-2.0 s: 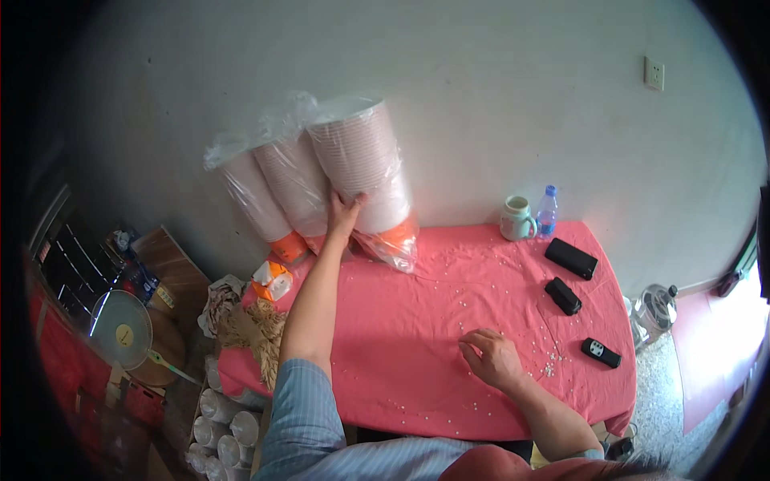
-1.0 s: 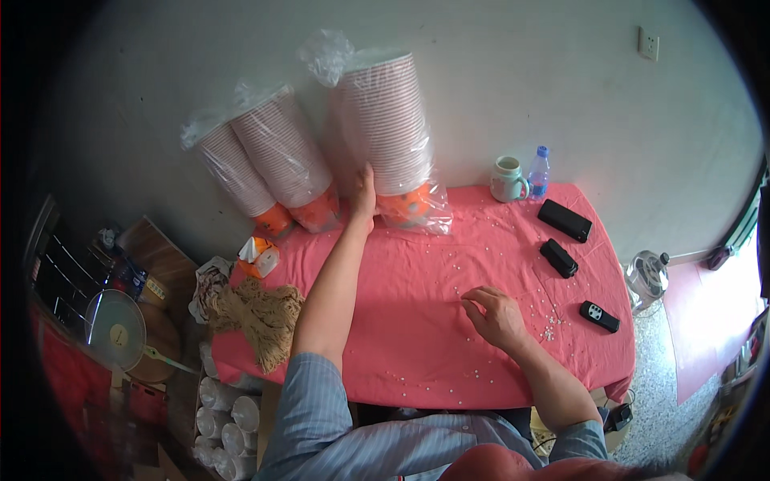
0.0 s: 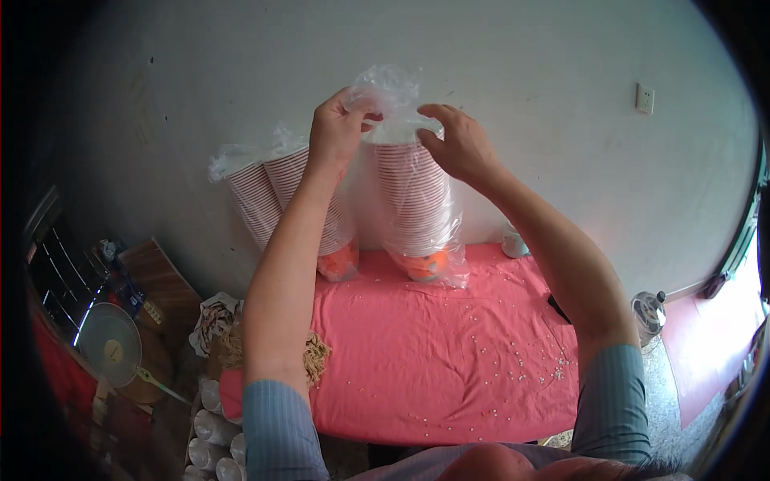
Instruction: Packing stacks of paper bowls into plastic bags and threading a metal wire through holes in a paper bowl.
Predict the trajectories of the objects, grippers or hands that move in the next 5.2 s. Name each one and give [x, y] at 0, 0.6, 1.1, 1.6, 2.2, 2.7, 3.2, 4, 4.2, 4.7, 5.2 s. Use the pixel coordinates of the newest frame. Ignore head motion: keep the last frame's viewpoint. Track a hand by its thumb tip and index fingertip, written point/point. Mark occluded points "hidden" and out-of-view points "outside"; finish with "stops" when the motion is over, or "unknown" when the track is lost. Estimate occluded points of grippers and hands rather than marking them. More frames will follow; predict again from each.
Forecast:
stack of orange paper bowls: [416, 204] [435, 215] [444, 233] [433, 233] [430, 226] [435, 214] [459, 235] [420, 236] [431, 226] [430, 219] [389, 211]
clear plastic bag: [416, 192] [433, 200] [445, 211] [434, 206] [426, 193] [435, 196] [471, 181] [435, 195] [448, 196] [429, 216] [395, 220]
left hand: [375, 100]/[381, 97] [421, 127]/[414, 119] [430, 132]/[424, 120] [404, 115]/[400, 120] [372, 102]/[375, 108] [410, 131]/[407, 144] [454, 135]/[437, 142] [393, 87]/[395, 96] [368, 96]/[372, 89] [377, 185]/[389, 180] [354, 244]/[364, 235]
right hand: [424, 132]/[428, 114] [426, 112]/[417, 115] [444, 101]/[437, 110] [421, 115]/[417, 116] [440, 105]/[437, 108] outside [474, 104]/[468, 97] [465, 168]/[462, 144] [467, 170]/[460, 150] [474, 168]/[447, 180] [441, 223]/[424, 226]

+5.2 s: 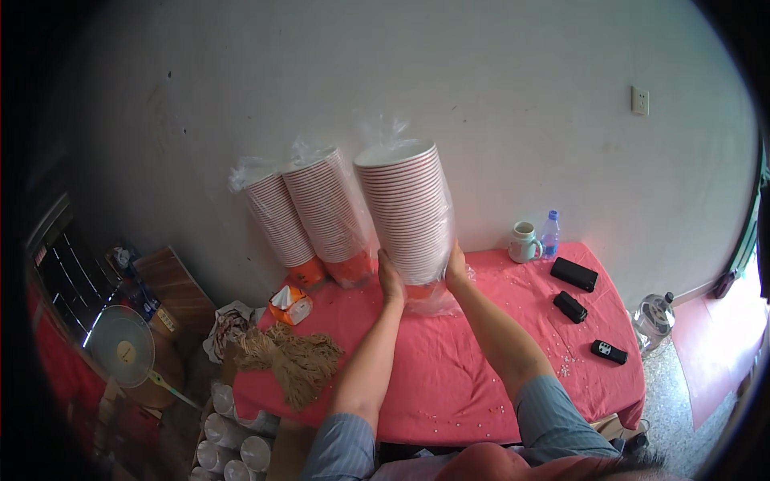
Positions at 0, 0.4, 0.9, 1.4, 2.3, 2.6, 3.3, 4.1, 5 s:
clear plastic bag: [415, 228] [422, 218] [407, 238] [411, 252] [406, 254] [415, 253] [420, 256] [414, 256] [414, 256]
single orange paper bowl: [396, 155] [400, 149] [389, 159] [388, 153] [377, 151] [382, 150] [362, 112] [459, 330] [448, 330]
left hand: [377, 251]/[386, 243] [421, 270]/[404, 259] [387, 267]/[364, 245] [418, 283]/[401, 264] [416, 291]/[382, 275] [422, 288]/[386, 271] [422, 290]/[390, 270] [362, 303]/[355, 285] [383, 405]/[376, 408]
right hand: [457, 231]/[442, 234] [458, 241]/[449, 243] [462, 204]/[463, 198] [420, 277]/[431, 252] [436, 201]/[434, 189] [404, 146]/[401, 153] [374, 98]/[374, 89] [494, 337]/[482, 326] [487, 328]/[477, 328]

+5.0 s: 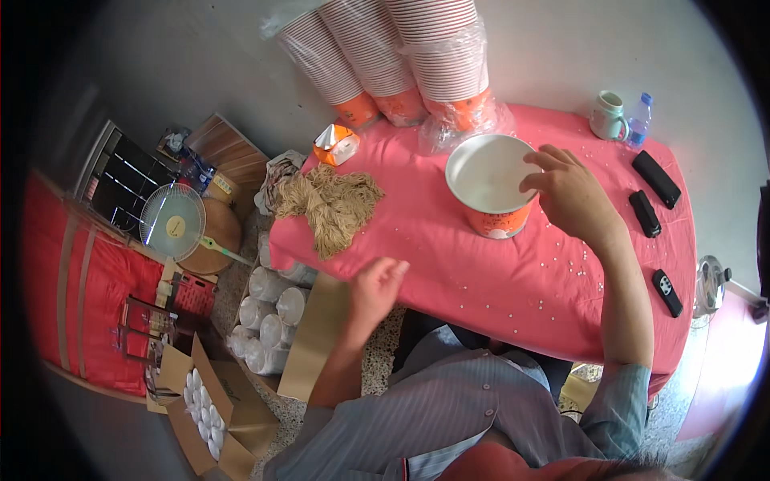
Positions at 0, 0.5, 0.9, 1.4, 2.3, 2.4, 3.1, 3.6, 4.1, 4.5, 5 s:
single orange paper bowl: [494, 184] [497, 186] [495, 184] [489, 178] [496, 178] [496, 178] [494, 180] [484, 168] [442, 182] [438, 182] [454, 203]
thin tan wire strand: hidden hidden [357, 172] [400, 157] [517, 265] [514, 267] [533, 277] [555, 248] [559, 263] [556, 263] [545, 274]
left hand: [405, 264]/[398, 266] [348, 166]/[346, 164] [357, 168]/[355, 168] [379, 126]/[382, 130] [486, 220]/[488, 209] [488, 223]/[490, 211] [511, 258]/[513, 242] [445, 187]/[450, 175] [485, 193]/[460, 197] [454, 216]/[446, 200] [454, 223]/[446, 178]
right hand: [542, 193]/[530, 190] [539, 189]/[536, 185] [518, 202]/[518, 197] [502, 202]/[499, 193] [487, 194]/[490, 208] [494, 183]/[493, 192] [512, 163]/[508, 174] [500, 188]/[499, 193] [504, 183]/[500, 183] [499, 181]/[497, 179] [484, 202]/[481, 197]

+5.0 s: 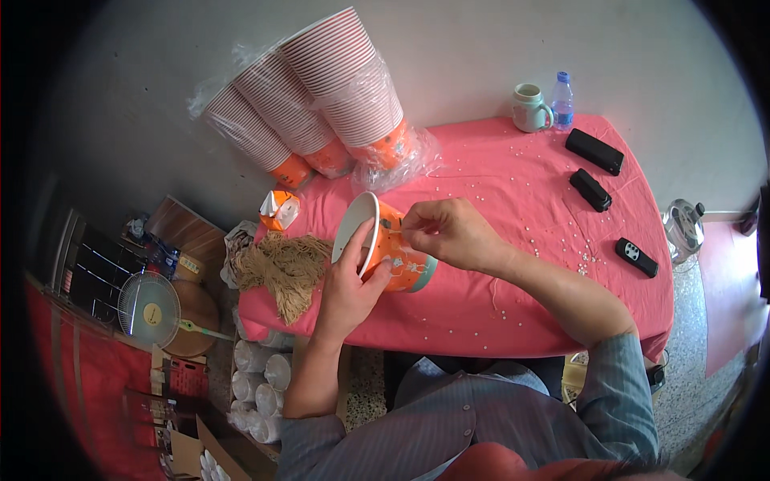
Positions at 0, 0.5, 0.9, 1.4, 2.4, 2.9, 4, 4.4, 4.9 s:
thin tan wire strand: [493, 285] [489, 286] [493, 284] [497, 283] [477, 261] [480, 261] [444, 205] [431, 210] [439, 193]
left hand: [390, 263]/[372, 222] [399, 267]/[382, 223] [405, 267]/[388, 226] [401, 242]/[408, 227] [411, 206]/[413, 196] [426, 213]/[432, 211] [441, 223]/[446, 235] [422, 203]/[430, 212] [424, 212]/[427, 219]
right hand: [413, 235]/[409, 231] [417, 239]/[414, 233] [420, 237]/[417, 231] [428, 236]/[425, 229] [417, 217]/[419, 223] [422, 199]/[422, 221] [445, 179]/[439, 176] [443, 208]/[441, 203] [456, 182]/[456, 179]

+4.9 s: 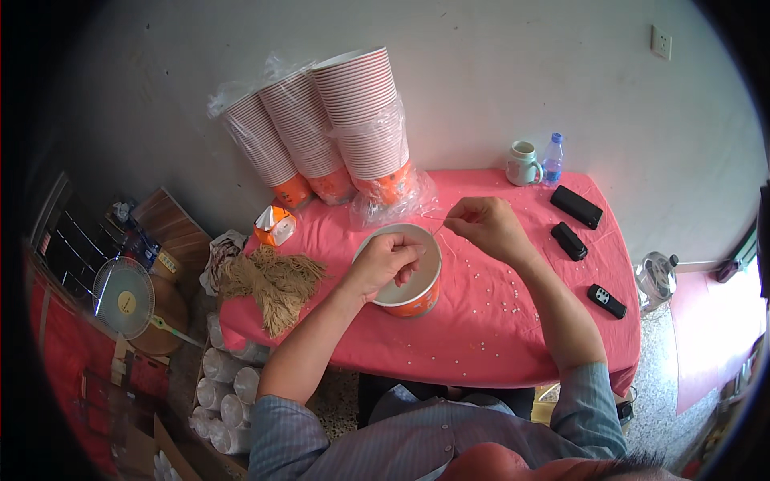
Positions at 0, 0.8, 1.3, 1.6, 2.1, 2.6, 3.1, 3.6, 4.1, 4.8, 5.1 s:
thin tan wire strand: [437, 232] [436, 257] [448, 277] [449, 278] [439, 273] [435, 266] stops
left hand: [421, 248]/[423, 255] [432, 259]/[437, 266] [427, 259]/[432, 263] [421, 255]/[426, 262] [418, 259]/[425, 265] [418, 257]/[423, 268] [420, 249]/[423, 257] [420, 249]/[425, 252] [422, 249]/[426, 255] [430, 256]/[432, 259] [427, 253]/[433, 256]
right hand: [453, 225]/[454, 222] [447, 258]/[443, 253] [434, 254]/[430, 250] [442, 260]/[437, 253] [441, 257]/[438, 255] [440, 255]/[436, 249] [443, 254]/[442, 248] [440, 254]/[438, 250] stops

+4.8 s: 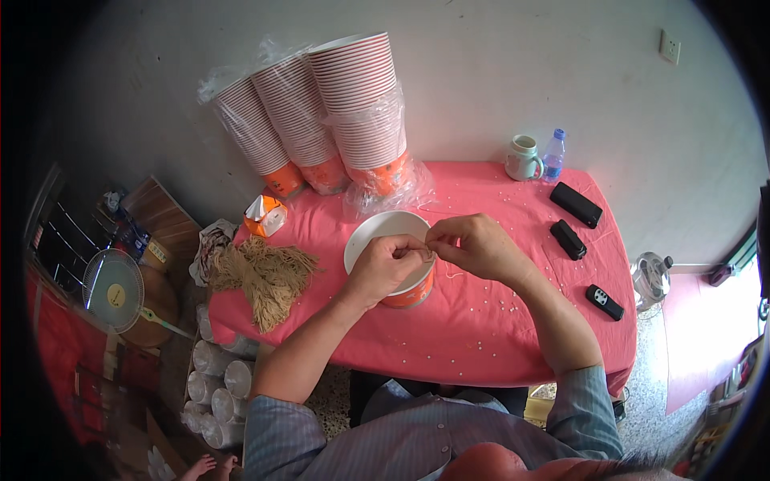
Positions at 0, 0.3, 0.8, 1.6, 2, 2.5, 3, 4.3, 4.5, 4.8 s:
thin tan wire strand: [432, 255] [435, 259] [433, 258] [435, 252] [437, 247] [437, 240] [439, 239] [479, 226] [485, 224] [507, 215]
left hand: [428, 253]/[431, 255] [426, 249]/[432, 253] [426, 249]/[430, 253] [423, 245]/[431, 242] [420, 243]/[428, 244] [418, 244]/[418, 240] [409, 248]/[417, 239] [426, 271]/[423, 258] stops
right hand: [440, 246]/[436, 242] [439, 249]/[433, 244] [441, 246]/[438, 242] [443, 241]/[443, 239] [451, 237]/[445, 229] [453, 238]/[453, 237] [449, 230]/[446, 233] [540, 185]/[516, 179] [576, 183]/[543, 171] [612, 169]/[589, 152]

